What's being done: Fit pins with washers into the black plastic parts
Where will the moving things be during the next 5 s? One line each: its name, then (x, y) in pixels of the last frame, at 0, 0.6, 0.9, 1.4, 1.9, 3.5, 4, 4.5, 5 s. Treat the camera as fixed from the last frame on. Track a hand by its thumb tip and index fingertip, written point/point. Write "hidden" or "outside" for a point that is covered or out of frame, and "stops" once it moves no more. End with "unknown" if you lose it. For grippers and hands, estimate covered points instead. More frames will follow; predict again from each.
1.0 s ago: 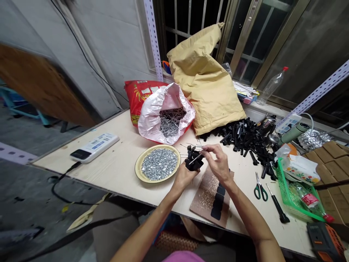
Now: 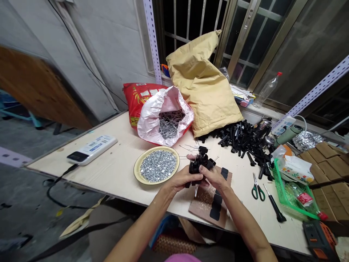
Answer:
bunch of black plastic parts: (200, 163) (196, 156) (198, 158) (205, 160) (206, 167) (190, 161) stops
black plastic part with pin: hidden hidden hidden (195, 162) (180, 171) (191, 174) (210, 169) (186, 171) (185, 169)
left hand: (206, 176)/(207, 171) (198, 155)/(197, 156) (198, 156)/(198, 155) (202, 160)/(203, 157) (191, 160)/(186, 172) (183, 159)/(188, 173) (163, 163)/(166, 168) (176, 164)/(177, 163) (175, 162)/(176, 165)
right hand: (199, 166)/(190, 162) (195, 159)/(195, 160) (194, 159)/(193, 159) (201, 161)/(200, 157) (200, 165)/(200, 164) (195, 183)/(185, 181) (205, 169)/(200, 164) (183, 170)/(175, 163) (185, 169)/(176, 163)

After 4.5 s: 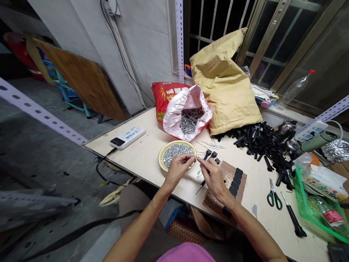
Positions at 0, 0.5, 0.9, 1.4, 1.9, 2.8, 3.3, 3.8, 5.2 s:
black plastic part with pin: (204, 166) (203, 165) (203, 165) (205, 166) (206, 167) (205, 167) (206, 168) (211, 171) (207, 168)
small silver washer: (195, 157) (195, 157) (196, 158) (198, 162) (200, 163) (199, 163) (200, 164) hidden hidden
left hand: (195, 158)/(196, 158) (196, 156)/(196, 159) (197, 159)/(196, 159) (199, 160)/(197, 161) (201, 161)/(200, 162) (201, 161)/(199, 163) (202, 162)/(197, 167) (202, 162)/(198, 170) (201, 163)/(195, 171)
right hand: (202, 165)/(194, 157) (203, 165)/(195, 158) (204, 166)/(196, 161) (204, 165)/(201, 166) (204, 165)/(203, 168) (203, 166)/(202, 168) (204, 166)/(204, 169) stops

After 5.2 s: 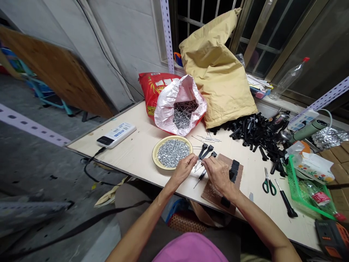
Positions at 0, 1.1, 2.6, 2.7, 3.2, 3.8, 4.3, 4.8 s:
black plastic part with pin: (204, 162) (204, 163) (207, 163) (206, 163) (237, 170) (245, 171) (249, 175) (246, 181)
left hand: (198, 157)/(192, 166) (199, 158)/(197, 166) (200, 158)/(199, 166) (199, 158)/(198, 166) (207, 164)/(209, 166) (221, 186)/(224, 178) (230, 172)/(231, 171) (236, 171)/(234, 173)
right hand: (202, 162)/(202, 164) (204, 163)/(203, 165) (205, 163)/(202, 165) (205, 162)/(202, 165) (228, 167)/(224, 167) (241, 168)/(239, 168) (243, 170)/(238, 171) (239, 175)/(235, 176)

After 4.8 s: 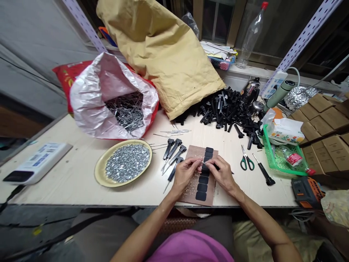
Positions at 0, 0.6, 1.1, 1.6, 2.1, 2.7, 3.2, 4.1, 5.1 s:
black plastic part with pin: (216, 167) (214, 167) (215, 170) (210, 166) (198, 186) (188, 188) (185, 193) (170, 197) (180, 188)
green-handled scissors: (246, 159) (246, 159) (246, 159) (246, 159) (246, 159) (232, 160) (211, 172) (234, 162) (233, 162)
left hand: (202, 160)/(202, 161) (197, 165)/(203, 158) (196, 166)/(201, 165) (199, 162)/(202, 164) (205, 159)/(204, 160) (203, 162)/(207, 157) (205, 163)/(202, 162) (190, 165)/(188, 167) (193, 170)/(196, 169)
right hand: (207, 162)/(205, 165) (208, 162)/(205, 164) (205, 165)/(203, 166) (205, 162)/(203, 165) (232, 162)/(228, 160) (235, 167)/(229, 154) (213, 178)/(207, 165) (234, 165)/(231, 156) (195, 164)/(197, 163)

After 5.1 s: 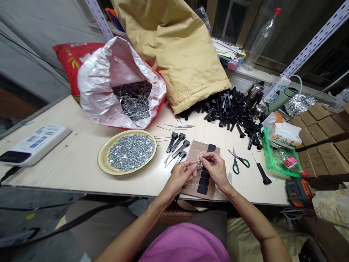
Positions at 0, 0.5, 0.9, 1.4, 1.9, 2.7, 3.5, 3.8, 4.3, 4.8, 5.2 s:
black plastic part with pin: (185, 180) (187, 179) (188, 179) (189, 178) (190, 178) (192, 178) (191, 178) (192, 179) (222, 159) (215, 174) (216, 178)
left hand: (201, 164)/(200, 164) (202, 165)/(202, 163) (202, 168)/(203, 167) (204, 171)/(203, 173) (203, 173)/(203, 174) (203, 173)/(203, 176) (202, 172)/(200, 174) (197, 157)/(195, 156) (204, 158)/(202, 154) (193, 162)/(194, 154) (194, 163)/(194, 155)
right hand: (200, 159)/(202, 158) (201, 164)/(197, 164) (203, 164)/(198, 164) (203, 168)/(200, 169) (203, 170)/(200, 171) (201, 172)/(203, 174) (203, 167)/(204, 173) (203, 163)/(201, 164) (215, 156)/(212, 158) (215, 167)/(214, 170) (214, 168)/(212, 171)

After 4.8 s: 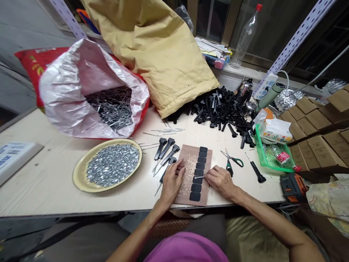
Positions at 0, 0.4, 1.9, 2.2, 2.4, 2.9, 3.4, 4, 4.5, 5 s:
black plastic part with pin: (207, 177) (209, 181) (203, 230) hidden hidden hidden hidden hidden hidden hidden
black plastic part with pin: (167, 167) (167, 167) (167, 168) (159, 166) (169, 192) (170, 177) (163, 168) (145, 163) (153, 161) (161, 163)
small silver washer: hidden hidden hidden hidden hidden hidden hidden (110, 160) (119, 160) (134, 163)
left hand: (183, 168)/(184, 159) (183, 168)/(184, 160) (159, 181)/(158, 182) (149, 182)/(151, 179) (157, 196)/(164, 193) (113, 160)/(124, 158) (112, 162)/(122, 162) (105, 158)/(114, 159) (113, 159)/(124, 160) (134, 163)/(139, 162)
right hand: (207, 170)/(207, 173) (206, 171)/(204, 174) (194, 214)/(193, 220) (187, 222)/(182, 229) (171, 211)/(155, 212) (154, 178)/(150, 178) (147, 168)/(140, 167) (130, 166)/(116, 162) (140, 163)/(129, 160) (146, 164)/(148, 163)

